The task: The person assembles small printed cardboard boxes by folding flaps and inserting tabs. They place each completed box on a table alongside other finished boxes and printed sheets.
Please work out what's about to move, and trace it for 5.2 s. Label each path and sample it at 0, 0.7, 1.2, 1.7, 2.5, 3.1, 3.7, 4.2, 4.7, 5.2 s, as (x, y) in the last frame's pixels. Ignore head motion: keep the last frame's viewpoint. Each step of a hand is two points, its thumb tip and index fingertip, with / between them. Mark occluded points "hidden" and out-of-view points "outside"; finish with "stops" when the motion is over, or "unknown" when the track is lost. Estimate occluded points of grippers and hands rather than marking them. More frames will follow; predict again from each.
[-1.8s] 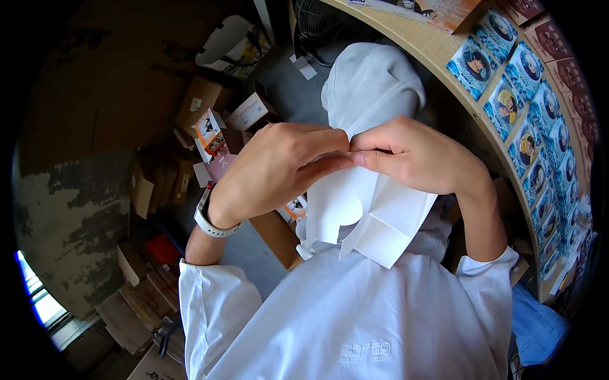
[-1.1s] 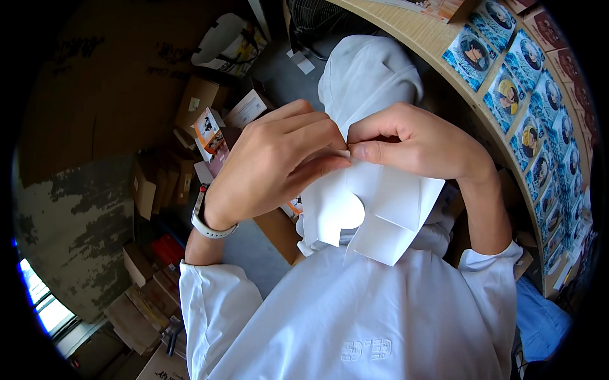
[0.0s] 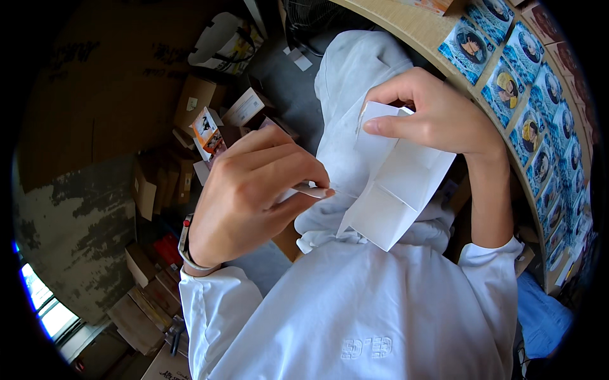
orange and white printed display box: (398, 182) (374, 116) (353, 125) (384, 96) hidden hidden hidden hidden hidden hidden
white lid strip with round tab: (306, 191) (189, 175) (312, 159) (295, 177) (295, 169) (317, 117) (456, 198) hidden hidden hidden
left hand: (315, 191)/(313, 181) (145, 150)/(153, 148) (284, 137)/(285, 136) (238, 142)/(253, 141) (241, 143)/(252, 146) (255, 111)/(267, 102) (431, 174)/(441, 141) (253, 124)/(258, 110) (271, 211)/(273, 208) (322, 229)/(312, 236)
right hand: (369, 132)/(383, 126) (432, 67)/(417, 65) (393, 192)/(423, 76) (425, 168)/(454, 94) unknown

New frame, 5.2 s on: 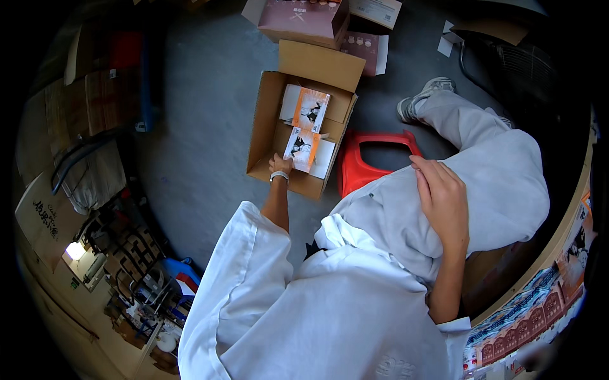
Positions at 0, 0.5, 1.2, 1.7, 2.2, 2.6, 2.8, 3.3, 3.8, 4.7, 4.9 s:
orange and white printed display box: (307, 108) (307, 106) (319, 112) (332, 111) (332, 115) (319, 104) (330, 88) (533, 263) (504, 311) (533, 360) (533, 355)
white lid strip with round tab: hidden hidden hidden hidden hidden hidden hidden (520, 150) (519, 233) hidden hidden
small orange and white side flap: hidden hidden hidden hidden hidden hidden hidden (418, 130) (482, 209) (525, 304) (526, 309)
small orange and white side flap: hidden hidden hidden hidden hidden hidden hidden (533, 263) (494, 291) hidden hidden
left hand: (292, 158)/(275, 153) (307, 126)/(289, 115) (309, 115)/(296, 104) (332, 139)/(334, 131) (337, 130)/(329, 133) (310, 126)/(306, 128) (307, 131)/(306, 131) (423, 241)/(460, 249) (478, 256)/(499, 191) (485, 314)/(545, 281) (488, 317)/(548, 283)
right hand: (419, 173)/(416, 159) (414, 176)/(412, 161) (414, 179)/(412, 161) (412, 174)/(411, 158) (412, 179)/(411, 161) (407, 171)/(407, 155) (407, 169)/(409, 147) (463, 255)/(497, 226) (458, 296)/(471, 267) (508, 327)/(518, 303) (511, 330)/(522, 310)

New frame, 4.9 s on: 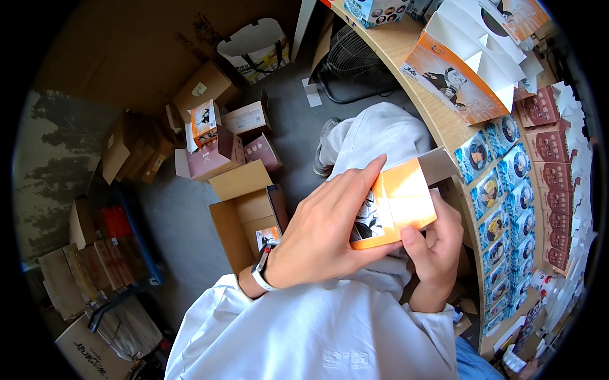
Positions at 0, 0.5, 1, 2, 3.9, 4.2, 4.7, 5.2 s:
orange and white printed display box: (388, 209) (386, 214) (382, 208) (404, 229) (367, 239) (381, 240) (391, 234) (391, 236)
small orange and white side flap: (407, 195) (402, 195) (397, 187) (451, 210) hidden hidden hidden hidden
small orange and white side flap: hidden hidden hidden hidden (375, 201) (390, 205) (396, 209) (391, 221)
left hand: (388, 241)/(384, 156) (385, 250)/(387, 166) (384, 244)/(383, 162) (385, 265)/(393, 187) (341, 229)/(371, 216) (372, 234)/(397, 227) (383, 236)/(406, 219) (381, 240)/(408, 214)
right hand: (400, 226)/(401, 200) (388, 239)/(385, 220) (393, 229)/(388, 215) (427, 206)/(430, 193) (379, 255)/(403, 206) (376, 254)/(403, 207) (376, 252)/(412, 205) (370, 259)/(414, 210)

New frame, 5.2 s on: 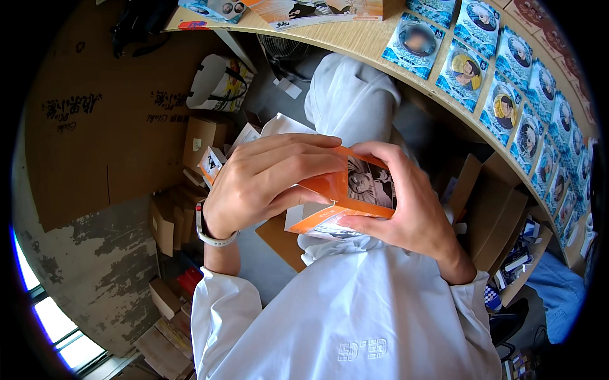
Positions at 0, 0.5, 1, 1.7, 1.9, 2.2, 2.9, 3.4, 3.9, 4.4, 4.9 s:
orange and white printed display box: (341, 192) (333, 196) (330, 174) (345, 169) (350, 180) (337, 194) (333, 206) (330, 204) (320, 214) (330, 214) (334, 215)
white lid strip with round tab: hidden hidden hidden (336, 108) (326, 119) (319, 146) (319, 155) (318, 154) (312, 177) (334, 187) (338, 182)
small orange and white side flap: (321, 179) (310, 145) (376, 162) hidden hidden hidden hidden hidden hidden hidden hidden
left hand: (326, 201)/(335, 161) (322, 151)/(323, 139) (387, 171)/(376, 142) (448, 244)/(470, 218) (277, 165)/(249, 135) (303, 178)/(305, 162) (319, 177)/(308, 202) (318, 178)/(317, 187) (286, 195)/(307, 171) (294, 188)/(309, 180) (297, 182)/(308, 179)
right hand: (340, 224)/(358, 149) (336, 235)/(354, 158) (347, 201)/(368, 143) (391, 182)/(401, 133) (404, 197)/(402, 134) (391, 214)/(386, 142) (340, 168)/(330, 147) (331, 160)/(322, 147) (327, 163)/(302, 154) (359, 177)/(347, 142) (366, 179)/(375, 174)

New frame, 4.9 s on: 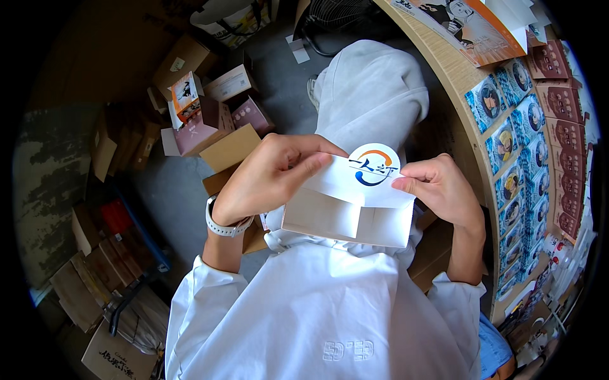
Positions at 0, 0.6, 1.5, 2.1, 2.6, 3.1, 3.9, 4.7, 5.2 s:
orange and white printed display box: (349, 209) (328, 195) (337, 202) (343, 195) (337, 192) (333, 188) (320, 180) (312, 177) (310, 183)
white lid strip with round tab: (367, 178) (356, 161) (392, 194) (394, 194) (386, 188) (385, 183) (371, 174) (363, 163) (365, 155)
left hand: (333, 161)/(339, 161) (313, 145)/(331, 139) (387, 156)/(370, 154) (379, 160)/(373, 153) (366, 163)/(361, 153) (360, 163)/(357, 148) (338, 157)/(344, 141) (328, 156)/(329, 135) (325, 162)/(323, 143)
right hand: (392, 185)/(396, 182) (387, 178)/(380, 176) (399, 150)/(399, 154) (397, 150)/(393, 152) (387, 156)/(383, 154) (384, 155)/(383, 157) (369, 144)/(376, 151) (358, 146)/(352, 139) (362, 134)/(359, 134)

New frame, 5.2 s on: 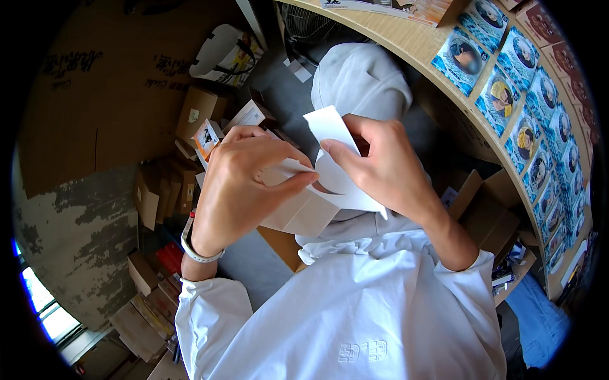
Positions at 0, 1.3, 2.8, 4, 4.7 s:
orange and white printed display box: (295, 199) (362, 229) (375, 228) (391, 205) (341, 157)
white lid strip with round tab: (342, 161) (306, 215) (311, 217) (309, 232) (270, 226)
left hand: (304, 178)/(297, 163) (316, 170)/(308, 158) (324, 202)/(317, 176) (303, 221)/(322, 211) (279, 218)/(282, 197)
right hand: (330, 143)/(333, 143) (335, 160)/(339, 164) (348, 191)/(355, 192) (366, 158)/(369, 160) (392, 108)/(379, 105)

